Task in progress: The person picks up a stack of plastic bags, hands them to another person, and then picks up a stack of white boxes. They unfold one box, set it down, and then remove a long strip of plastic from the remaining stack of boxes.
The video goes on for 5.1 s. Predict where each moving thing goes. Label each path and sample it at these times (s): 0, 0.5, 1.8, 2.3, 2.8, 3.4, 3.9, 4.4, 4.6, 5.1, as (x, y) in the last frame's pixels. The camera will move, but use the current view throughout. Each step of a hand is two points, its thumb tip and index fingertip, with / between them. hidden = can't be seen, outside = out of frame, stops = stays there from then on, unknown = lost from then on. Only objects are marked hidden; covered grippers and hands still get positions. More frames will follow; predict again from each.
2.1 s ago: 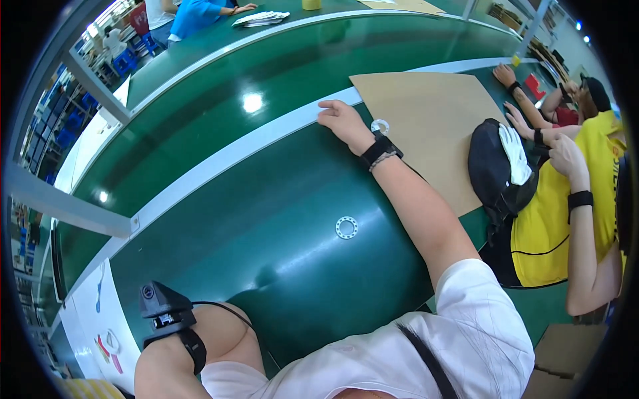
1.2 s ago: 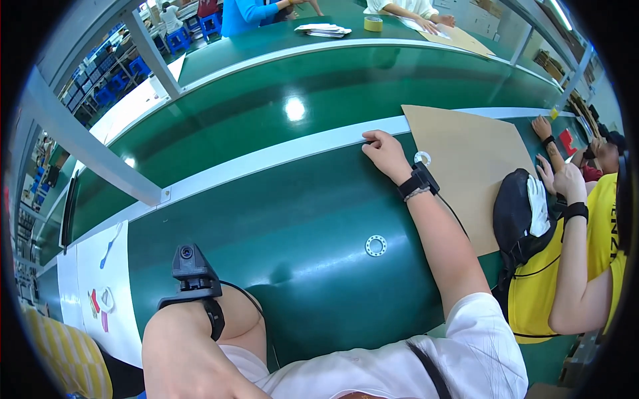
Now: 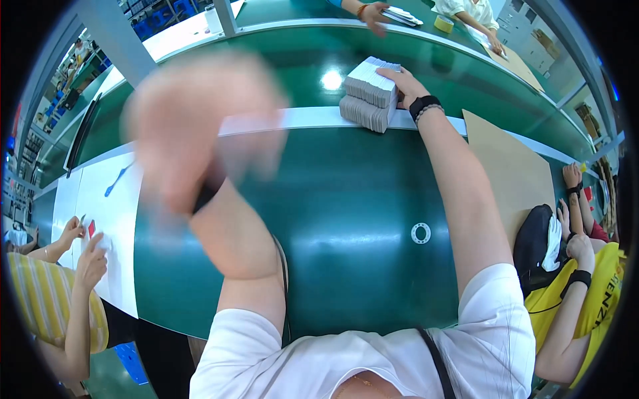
stack of flat white boxes: (369, 95) (386, 91) (452, 200) (419, 155) (391, 134) (420, 84) (590, 194) stops
white perforated ring: (420, 233) (420, 233) (420, 233) (420, 233) (420, 233) (420, 233) (420, 233) (420, 233) (416, 235) (411, 214)
white perforated ring with tab: (470, 164) (470, 164) (470, 164) hidden hidden hidden hidden (462, 158) (460, 168) (428, 219)
left hand: (200, 156)/(226, 162) (386, 91)/(355, 64) (399, 187)/(427, 200) (402, 173)/(373, 124) (390, 155)/(336, 113) (412, 160)/(351, 94) (370, 150)/(344, 129) (407, 244)/(418, 203) (412, 246)/(417, 222) (410, 224)/(407, 200)
right hand: (360, 72)/(376, 69) (407, 58)/(406, 53) (429, 145)/(411, 97) (409, 175)/(405, 138) (453, 196)/(440, 176) (426, 167)/(434, 163) (468, 127)/(459, 122) (462, 165)/(462, 145) (458, 171)/(457, 158) (421, 225)/(421, 197)

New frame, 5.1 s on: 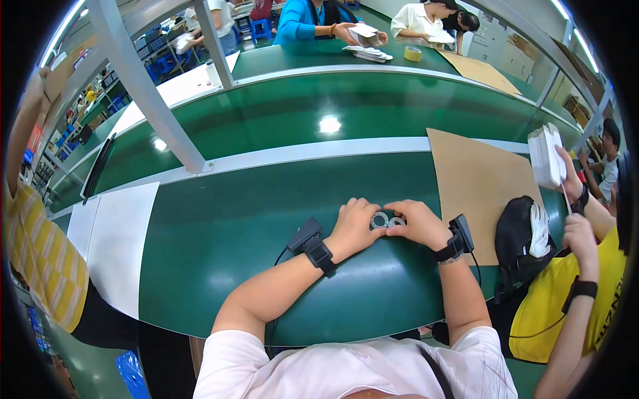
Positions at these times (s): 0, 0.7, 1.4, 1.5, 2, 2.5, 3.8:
stack of flat white boxes: (363, 36) (363, 36) (363, 36) (363, 36) (450, 100) (455, 101) (394, 157)
left hand: (382, 230)/(378, 210) (355, 200)/(353, 196) (346, 198)/(347, 196) (341, 197)/(342, 195) (333, 191)/(336, 188) (335, 191)/(338, 188) (388, 152)/(362, 136)
right hand: (391, 229)/(388, 205) (418, 153)/(420, 136) (481, 98)/(488, 107) (482, 99)/(486, 111) (465, 96)/(467, 103) (458, 104)/(460, 106) (395, 157)/(385, 156)

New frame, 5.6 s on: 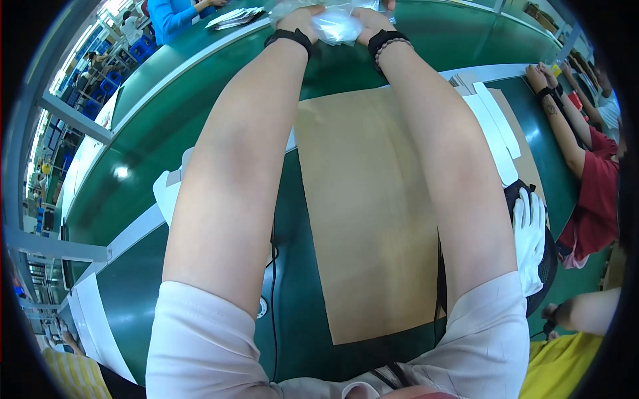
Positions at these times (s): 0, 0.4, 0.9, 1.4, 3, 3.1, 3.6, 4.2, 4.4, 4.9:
stack of clear plastic bags: (334, 22) (337, 8) (587, 81) hidden (486, 362) (477, 360) (491, 363) (498, 382) (503, 393) outside
left hand: (318, 1)/outside (327, 9)/(315, 4) (563, 73)/(541, 40) outside/(556, 379) (479, 370)/(483, 350) (470, 367)/(475, 347) (491, 358)/(497, 345) (504, 360)/(510, 343) (511, 375)/(518, 336) outside/(500, 394)
right hand: (346, 4)/(337, 2) (357, 13)/(363, 4) (601, 139)/(603, 126) (525, 398)/(544, 380) (482, 365)/(495, 352) (475, 361)/(486, 348) (490, 365)/(502, 355) (490, 398)/(499, 377) outside/(496, 386) outside/(478, 386)

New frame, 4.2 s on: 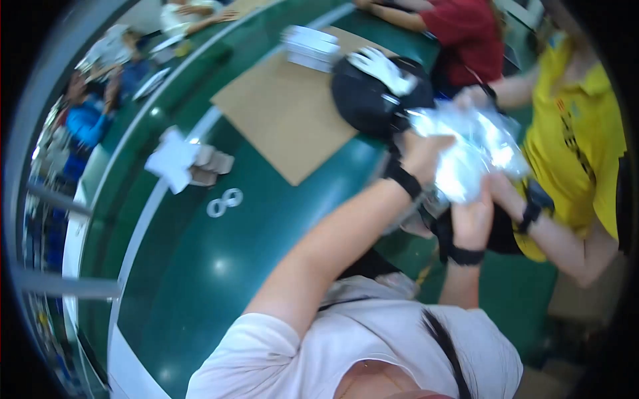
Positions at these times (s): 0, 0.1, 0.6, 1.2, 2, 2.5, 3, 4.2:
stack of clear plastic bags: (467, 150) (484, 153) (502, 124) hidden hidden hidden hidden hidden
left hand: (453, 136)/(447, 127) (467, 133)/(446, 117) (445, 116)/(443, 119) outside unknown
right hand: (487, 176)/(474, 158) (498, 186)/(484, 169) (474, 187)/(455, 167) (339, 193)/(332, 184) (295, 172)/(291, 167) (301, 170)/(297, 165) (291, 205)/(286, 195) (307, 206)/(302, 194)

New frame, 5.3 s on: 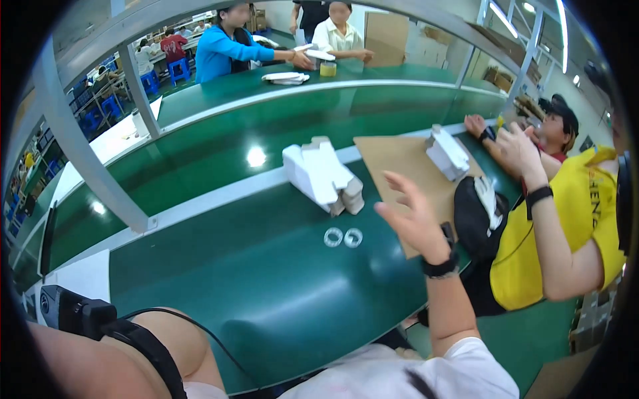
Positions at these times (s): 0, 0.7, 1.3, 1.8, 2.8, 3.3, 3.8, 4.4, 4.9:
single white cardboard box: (324, 170) (315, 171) (328, 162) (345, 155) (348, 161) (348, 163) (343, 176) (336, 172) (358, 164)
left hand: (112, 352)/(81, 325) (298, 156)/(303, 163) (291, 154)/(294, 155) (330, 152)/(337, 147) (353, 152)/(327, 136) (347, 151)/(331, 141) (355, 174)/(326, 145) (349, 169)/(317, 142) (339, 166)/(299, 131)
right hand: (378, 208)/(386, 173) (318, 154)/(312, 163) (330, 157)/(338, 154) (334, 155)/(334, 149) (351, 149)/(353, 130) (350, 149)/(347, 144) (353, 155)/(339, 142) (348, 153)/(330, 144) (367, 164)/(352, 121)

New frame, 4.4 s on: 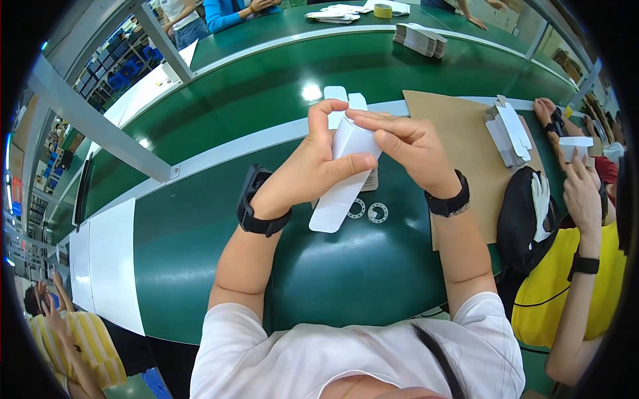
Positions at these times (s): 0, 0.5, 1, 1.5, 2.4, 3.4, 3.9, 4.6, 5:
stack of flat white boxes: (345, 102) (345, 102) (345, 102) (345, 102) (337, 132) (335, 137) (315, 112) (346, 97) (349, 102)
single white cardboard box: (345, 172) (382, 161) (425, 103) (420, 128) stops
left hand: (374, 158)/(341, 109) (362, 150)/(321, 92) (344, 134)/(322, 121) (339, 129)/(322, 124) (339, 125)/(332, 127) (338, 116)/(340, 121) (340, 120)/(334, 107) (362, 134)/(308, 91) (357, 138)/(307, 91)
right hand: (377, 134)/(355, 116) (402, 150)/(392, 85) (440, 120)/(439, 101) (388, 144)/(393, 125) (369, 131)/(377, 119) (353, 125)/(356, 114) (358, 127)/(366, 99) (376, 124)/(380, 123) (372, 131)/(369, 135)

